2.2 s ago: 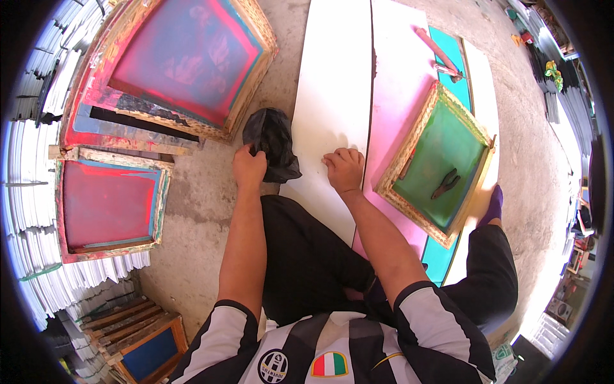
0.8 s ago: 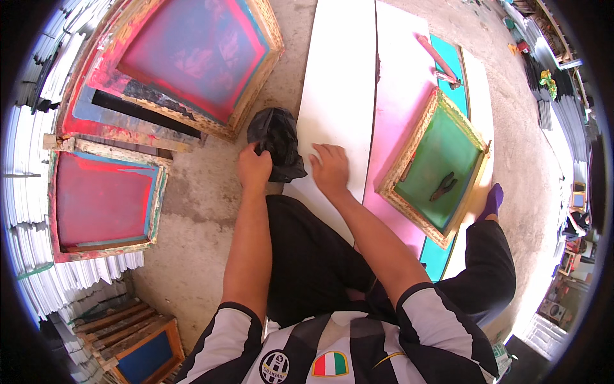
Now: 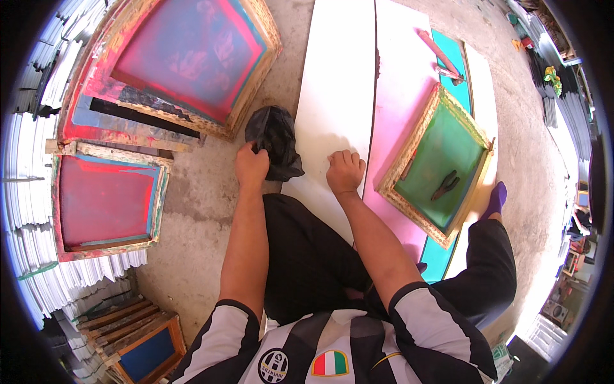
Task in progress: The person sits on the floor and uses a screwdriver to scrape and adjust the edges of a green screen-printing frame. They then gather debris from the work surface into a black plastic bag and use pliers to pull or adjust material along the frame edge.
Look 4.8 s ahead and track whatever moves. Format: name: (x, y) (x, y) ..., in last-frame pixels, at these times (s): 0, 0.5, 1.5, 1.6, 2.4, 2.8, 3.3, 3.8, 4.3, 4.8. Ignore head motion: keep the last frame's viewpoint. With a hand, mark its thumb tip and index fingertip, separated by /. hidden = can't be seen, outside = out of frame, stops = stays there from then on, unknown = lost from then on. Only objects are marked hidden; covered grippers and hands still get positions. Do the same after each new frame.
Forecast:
green screen-printing frame: (440, 163) (440, 163) (440, 163) (440, 163) (440, 163) (440, 163) (440, 163) (439, 165) (428, 155) (400, 132)
black-handled pliers: (445, 185) (445, 185) (445, 185) (445, 185) (445, 185) (445, 185) (445, 185) (442, 182) (432, 173) (404, 151)
red-handled screwdriver: (409, 166) (409, 166) (409, 166) (409, 166) (409, 166) (409, 166) (409, 166) (410, 159) (400, 152) (385, 145)
left hand: (261, 151)/(255, 142) (265, 150)/(260, 140) (261, 152)/(255, 142) (261, 152)/(255, 142) (263, 153)/(258, 142) (264, 152)/(259, 141) (265, 142)/(252, 128) (374, 204)/(390, 186) (385, 193)/(386, 187) (353, 189)/(356, 178)
right hand: (332, 157)/(335, 159) (304, 138)/(308, 140) (339, 154)/(341, 153) (339, 154)/(341, 153) (339, 139)/(341, 139) (297, 139)/(300, 137) (292, 149)/(297, 147) (392, 200)/(403, 191) (422, 229)/(426, 216) (405, 205)/(407, 192)

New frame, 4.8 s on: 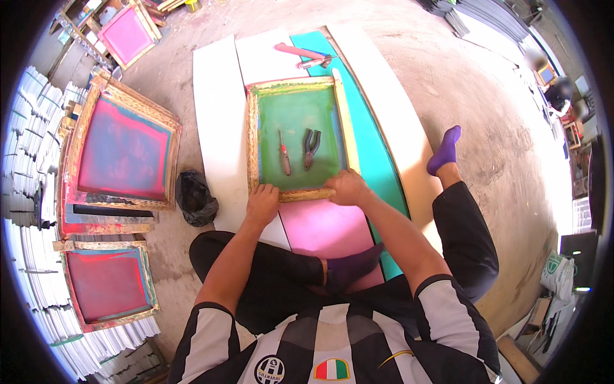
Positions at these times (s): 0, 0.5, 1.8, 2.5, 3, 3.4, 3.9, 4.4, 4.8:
black-handled pliers: (310, 150) (317, 157) (360, 207) (361, 209) (341, 201) (342, 202) (366, 202) stops
red-handled screwdriver: (284, 155) (299, 149) stops
left hand: (278, 205)/(276, 194) (285, 207)/(283, 194) (284, 207)/(277, 183) (302, 198)/(299, 187) (304, 196)/(300, 184) (302, 197)/(298, 185) (302, 200)/(299, 186) stops
right hand: (334, 194)/(330, 182) (317, 156)/(310, 152) (355, 209)/(355, 207) (357, 214)/(356, 210) (338, 207)/(337, 199) (339, 210)/(340, 205) (366, 209)/(368, 206) (366, 209)/(369, 204) (363, 209)/(365, 209)

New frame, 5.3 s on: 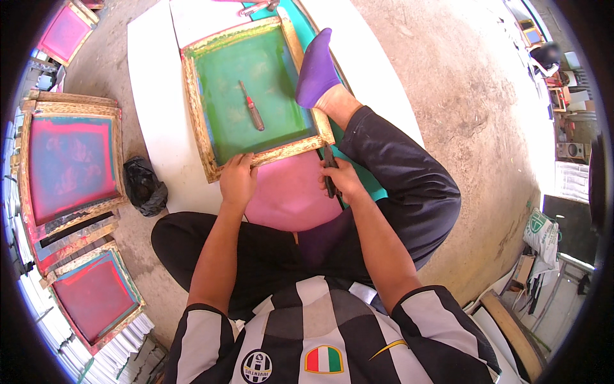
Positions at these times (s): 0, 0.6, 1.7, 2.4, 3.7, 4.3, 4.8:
black-handled pliers: (330, 167) (334, 162) (328, 161) (330, 158) (293, 175) (245, 192) (318, 166)
left hand: (255, 169)/(250, 154) (256, 170)/(251, 154) (258, 169)/(253, 154) (259, 164)/(255, 151) (264, 158)/(259, 152) (224, 169)/(223, 177) (186, 163)/(182, 165)
right hand: (324, 170)/(322, 167) (330, 170)/(331, 169) (322, 168)/(327, 164) (322, 163)/(324, 162) (289, 189)/(288, 181) (237, 199)/(236, 189) (310, 172)/(313, 164)

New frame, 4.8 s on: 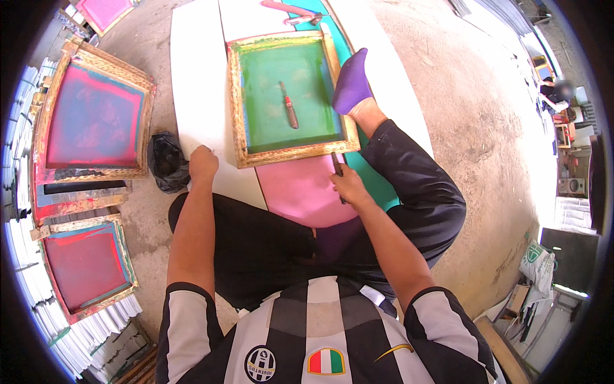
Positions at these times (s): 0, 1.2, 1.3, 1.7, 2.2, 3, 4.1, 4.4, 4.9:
black-handled pliers: (339, 172) (351, 166) (351, 167) (353, 172) (309, 187) (300, 184) (350, 165) stops
left hand: (213, 151)/(208, 152) (234, 147)/(229, 149) (234, 147)/(229, 149) (232, 145)/(227, 146) (284, 169)/(283, 159) (264, 160)/(262, 160) (230, 145)/(224, 153) stops
right hand: (331, 176)/(334, 170) (346, 168)/(348, 169) (346, 170)/(347, 170) (347, 172)/(343, 168) (304, 192)/(298, 187) (293, 185)/(292, 183) (349, 169)/(354, 165) (347, 167)/(353, 164) (346, 169)/(344, 167)

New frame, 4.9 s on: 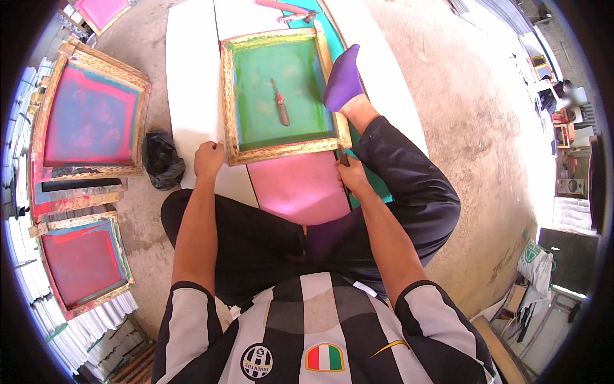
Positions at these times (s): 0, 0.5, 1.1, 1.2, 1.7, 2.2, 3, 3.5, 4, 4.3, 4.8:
black-handled pliers: (343, 161) (329, 172) (290, 180) (292, 180) (347, 163) (344, 160) (345, 161) (313, 176) (289, 177) (291, 175) (345, 160)
left hand: (221, 141)/(218, 149) (248, 149)/(245, 143) (272, 161)/(272, 159) (272, 160)/(270, 160) (216, 147)/(211, 148) (222, 143)/(215, 149) (219, 141)/(216, 147) (276, 157)/(274, 148) (274, 153)/(271, 153) (239, 141)/(235, 143) (214, 140)/(205, 145)
right hand: (338, 166)/(337, 164) (321, 174)/(318, 170) (282, 184)/(279, 180) (284, 183)/(282, 179) (343, 167)/(344, 164) (341, 165)/(345, 160) (339, 168)/(337, 163) (307, 185)/(301, 176) (280, 182)/(275, 173) (284, 176)/(283, 168) (344, 166)/(347, 159)

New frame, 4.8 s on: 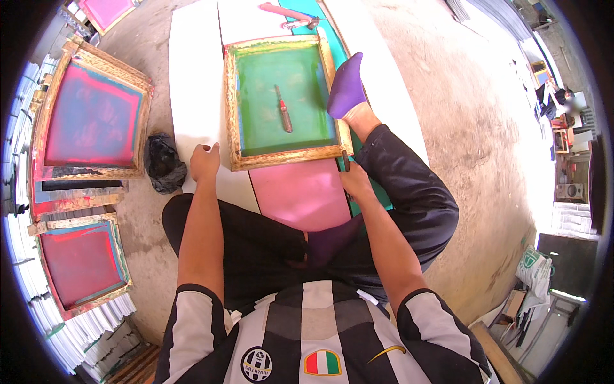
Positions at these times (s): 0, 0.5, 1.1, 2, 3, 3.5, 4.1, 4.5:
black-handled pliers: (346, 167) (346, 165) (346, 167) (302, 182) (347, 169) (349, 167) stops
left hand: (216, 145)/(207, 150) (223, 143)/(217, 148) (226, 140)/(220, 146) (284, 169)/(283, 162) (215, 156)/(211, 155) (220, 154)/(217, 154) (222, 153)/(222, 152) (223, 153)/(222, 153)
right hand: (344, 173)/(348, 166) (344, 171)/(349, 167) (345, 172)/(349, 168) (300, 192)/(294, 185) (341, 173)/(343, 173) (345, 172)/(346, 175) stops

